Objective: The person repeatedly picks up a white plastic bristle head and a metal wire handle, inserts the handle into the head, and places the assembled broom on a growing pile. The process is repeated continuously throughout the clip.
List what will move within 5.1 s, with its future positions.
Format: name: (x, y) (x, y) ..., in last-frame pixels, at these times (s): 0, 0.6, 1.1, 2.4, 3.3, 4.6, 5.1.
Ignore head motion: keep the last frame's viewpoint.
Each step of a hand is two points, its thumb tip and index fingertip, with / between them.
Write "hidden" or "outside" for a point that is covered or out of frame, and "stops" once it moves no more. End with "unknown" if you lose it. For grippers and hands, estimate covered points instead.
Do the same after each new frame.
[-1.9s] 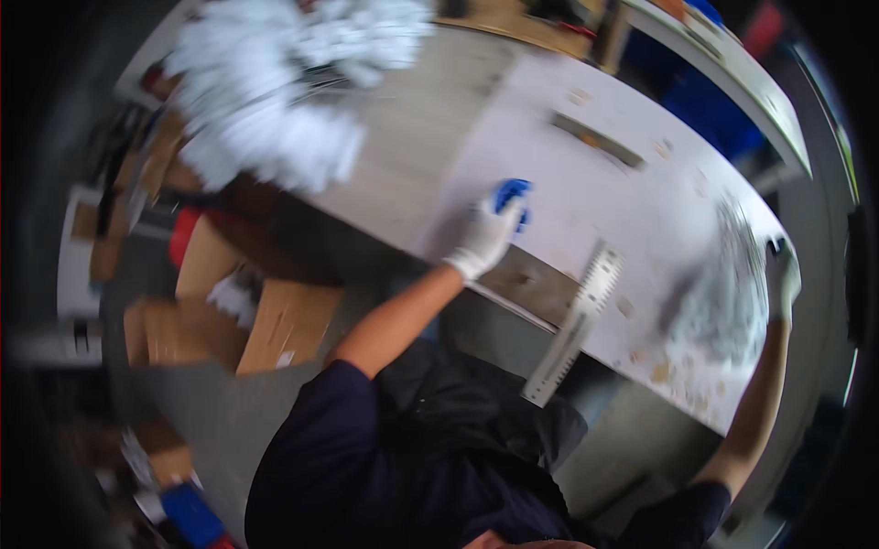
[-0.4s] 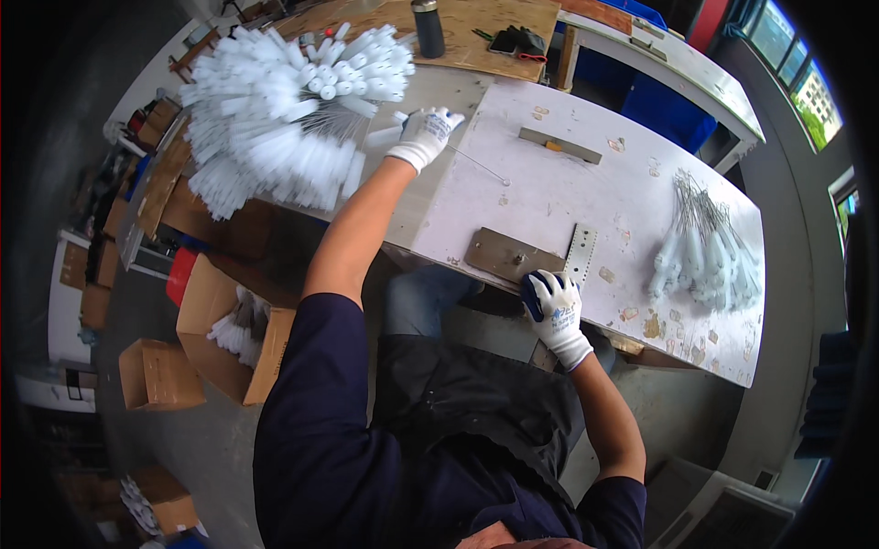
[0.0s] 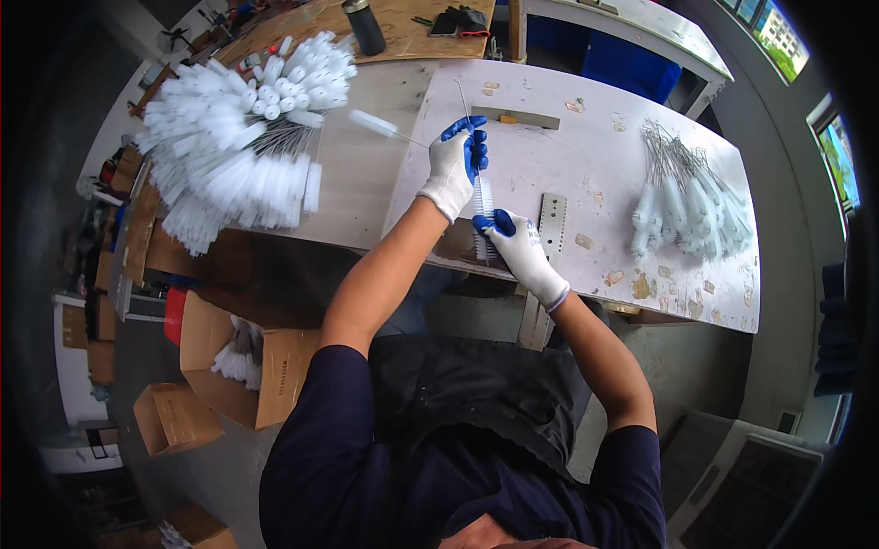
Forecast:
white bristle brush with wire handle: (477, 176) (486, 184) (492, 181) (497, 187) (498, 291) (435, 222) (490, 203)
left hand: (469, 130)/(481, 122) (493, 169)/(502, 168) (491, 169)/(505, 163) (498, 174)/(510, 169) (492, 290)/(501, 285) (408, 242)/(415, 231) (501, 172)/(511, 169)
right hand: (480, 225)/(486, 224) (478, 200)/(491, 200) (488, 197)/(502, 198) (494, 242)/(494, 232) (496, 250)/(497, 247) (482, 247)/(499, 242) (484, 252)/(495, 246)

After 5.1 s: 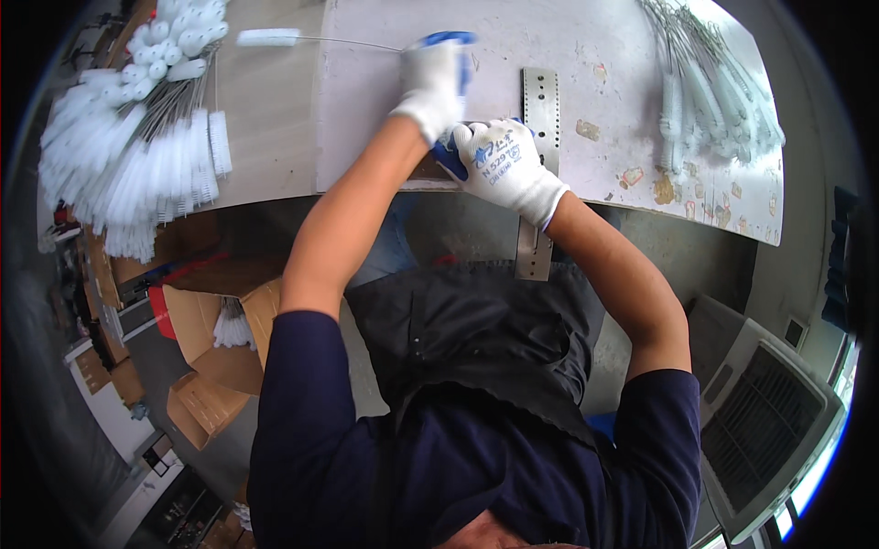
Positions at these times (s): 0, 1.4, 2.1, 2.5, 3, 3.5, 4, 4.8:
white bristle brush with wire handle: (450, 89) (735, 108) hidden hidden hidden hidden hidden hidden
white bristle brush with wire handle: (299, 37) (308, 89) (423, 39) (434, 60) (442, 50) (445, 49) (534, 82) (501, 193)
left hand: (460, 46)/(473, 39) (334, 65)/(329, 57) (425, 13)/(446, 7) (445, 35)/(449, 34) (448, 29)/(466, 20) (454, 38)/(473, 26) (449, 34)/(460, 23) (493, 184)/(504, 174)
right hand: (454, 156)/(468, 144) (721, 111)/(739, 111) (439, 106)/(457, 96) (440, 96)/(460, 91) (445, 94)/(468, 91) (479, 146)/(447, 112) (467, 141)/(475, 137) (470, 143)/(477, 138)

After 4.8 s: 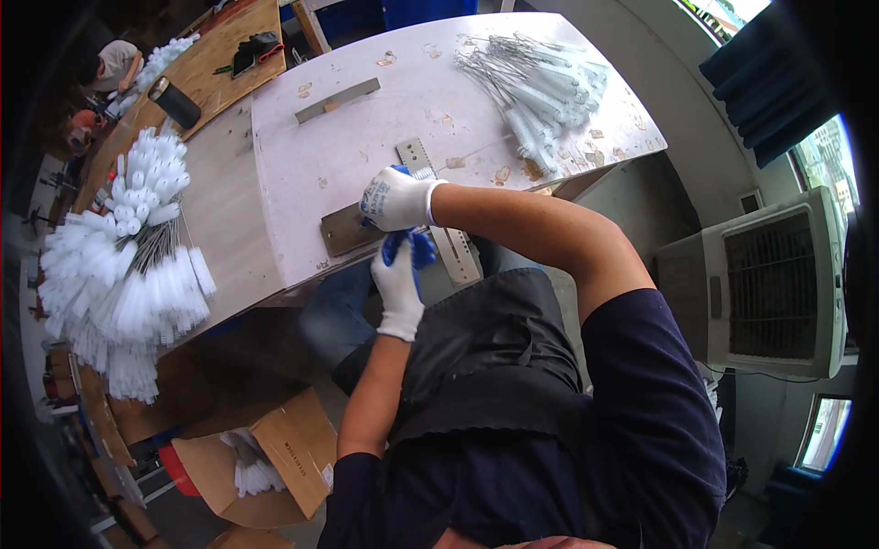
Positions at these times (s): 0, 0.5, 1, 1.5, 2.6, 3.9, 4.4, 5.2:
white bristle brush with wire handle: (416, 240) (428, 178) hidden hidden (377, 261) (337, 197) (335, 182) (471, 96)
white bristle brush with wire handle: hidden hidden hidden hidden hidden hidden (194, 247) (262, 212)
left hand: (408, 236)/(413, 227) (484, 200)/(494, 193) (537, 119)/(519, 93) (540, 82)/(521, 63) (367, 268)/(379, 277) (310, 169)/(316, 166) (278, 174)/(271, 176) (272, 224)/(249, 212)
right hand: (383, 219)/(387, 214) (379, 224)/(379, 221) (347, 257)/(337, 255) (347, 244)/(329, 245) (372, 228)/(388, 227) (377, 235)/(388, 220) (372, 223)/(381, 209) (497, 131)/(507, 126)

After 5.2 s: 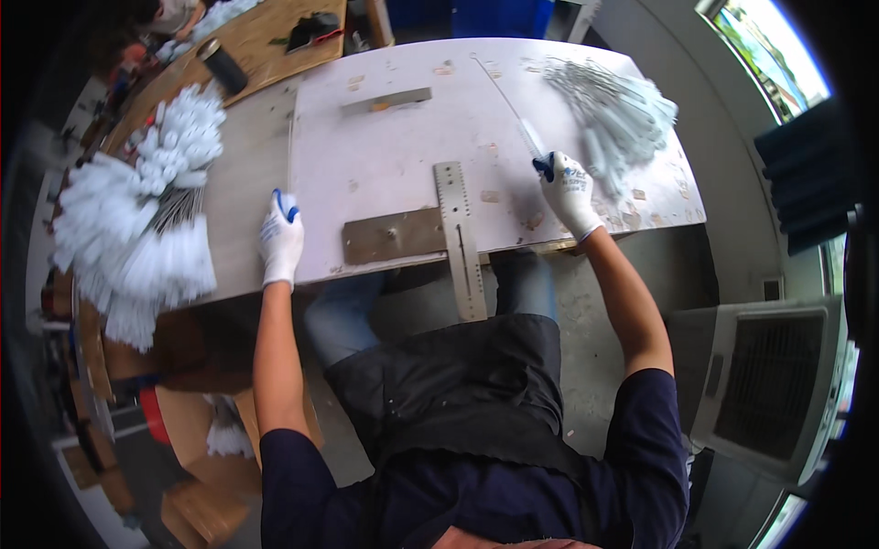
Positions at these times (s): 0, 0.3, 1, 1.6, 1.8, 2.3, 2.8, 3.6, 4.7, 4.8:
white bristle brush with wire handle: (523, 125) (569, 130) stops
white bristle brush with wire handle: (287, 196) (288, 197) (364, 163) (373, 178) (376, 175) (418, 173) (415, 276) (374, 274) (385, 184) (385, 174)
left hand: (295, 210)/(274, 192) (291, 209)/(284, 202) (368, 158)/(381, 152) (379, 171)/(386, 168) (385, 171)/(389, 168) (426, 171)/(429, 171) (410, 277)/(417, 271) (373, 283)/(379, 296) (387, 169)/(398, 163) (397, 165)/(406, 166)
right hand: (541, 169)/(552, 166) (570, 150)/(589, 134) (389, 194)/(389, 198) (388, 207)/(402, 206) (411, 229)/(394, 204) (408, 231)/(408, 224) (407, 234)/(415, 231) (417, 241)/(413, 220) (407, 249)/(411, 230) (407, 246)/(414, 228)

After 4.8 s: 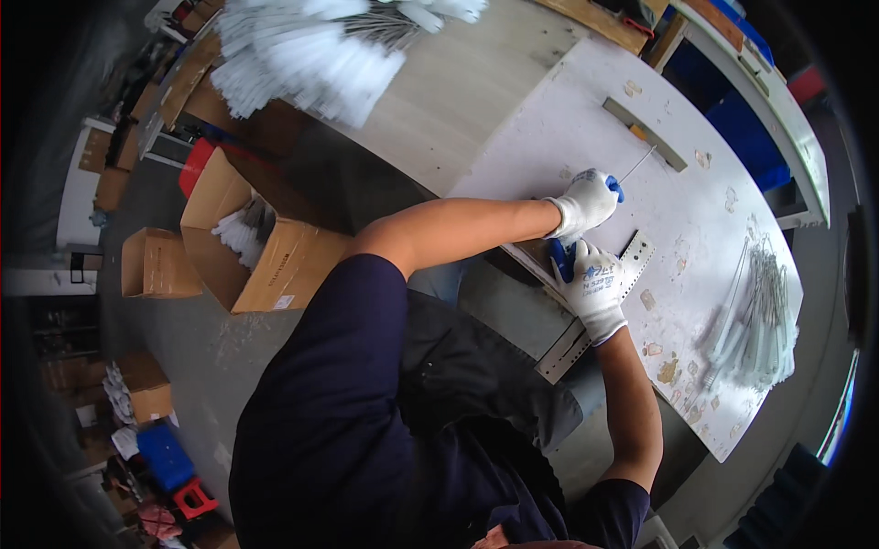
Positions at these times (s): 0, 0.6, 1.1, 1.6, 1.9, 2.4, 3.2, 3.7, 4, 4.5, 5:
white bristle brush with wire handle: (604, 196) (567, 168) (577, 170) (576, 169) (577, 167) (579, 171) (723, 265) hidden hidden hidden hidden
white bristle brush with wire handle: hidden (397, 55) (440, 65) (465, 102) (473, 136) (423, 136) (521, 139) (559, 149) (602, 157) (602, 173) (605, 180)
left hand: (612, 193)/(615, 201) (405, 69)/(403, 56) (448, 71)/(444, 64) (475, 119)/(472, 111) (484, 149)/(484, 137) (424, 145)/(425, 130) (517, 154)/(521, 142) (550, 152)/(557, 150) (588, 167)/(603, 162) (597, 174)/(605, 178) (602, 176)/(614, 182)
right hand: (557, 262)/(576, 254) (559, 248)/(580, 233) (567, 238)/(585, 233) (572, 231)/(585, 235) (571, 232)/(586, 235) (571, 231)/(584, 237) (701, 307)/(706, 316) (651, 274)/(658, 274) (577, 216)/(585, 219) (578, 213)/(584, 224) (579, 220)/(587, 229)

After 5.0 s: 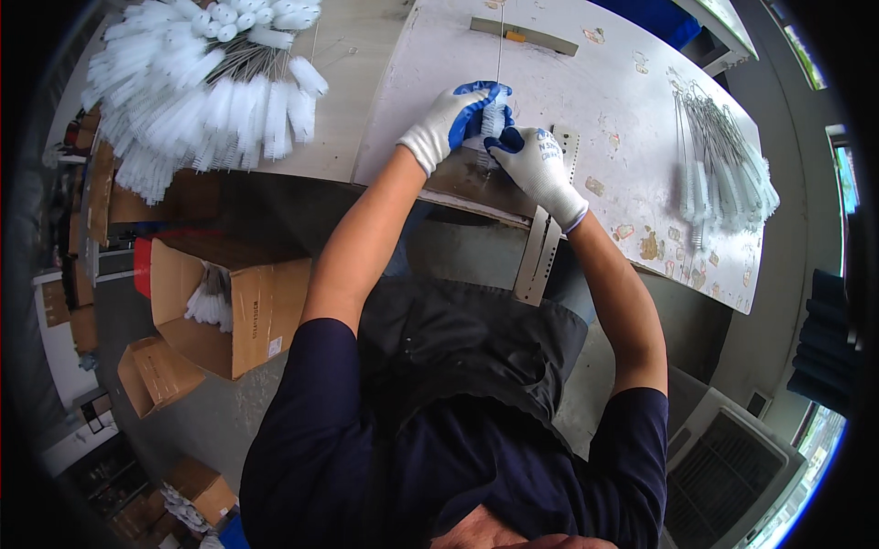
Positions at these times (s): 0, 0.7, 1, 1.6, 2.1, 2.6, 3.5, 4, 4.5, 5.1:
white bristle brush with wire handle: (497, 96) (498, 104) (549, 138) (531, 251) (449, 211) (415, 168) (408, 161) (435, 125) (479, 113) (448, 117)
left hand: (492, 95)/(508, 95) (497, 103)/(509, 101) (528, 111)/(531, 109) (507, 219)/(528, 222) (445, 213)/(446, 233) (384, 188)/(384, 165) (396, 145)/(397, 131) (424, 103)/(429, 89) (485, 89)/(496, 88) (325, 71)/(316, 66)
right hand: (488, 145)/(502, 150) (496, 177)/(483, 154) (492, 183)/(500, 175) (491, 183)/(494, 181) (494, 197)/(509, 177) (480, 190)/(499, 178) (478, 184)/(497, 174) (479, 183)/(499, 177) (476, 179)/(497, 177) (471, 172)/(485, 165)

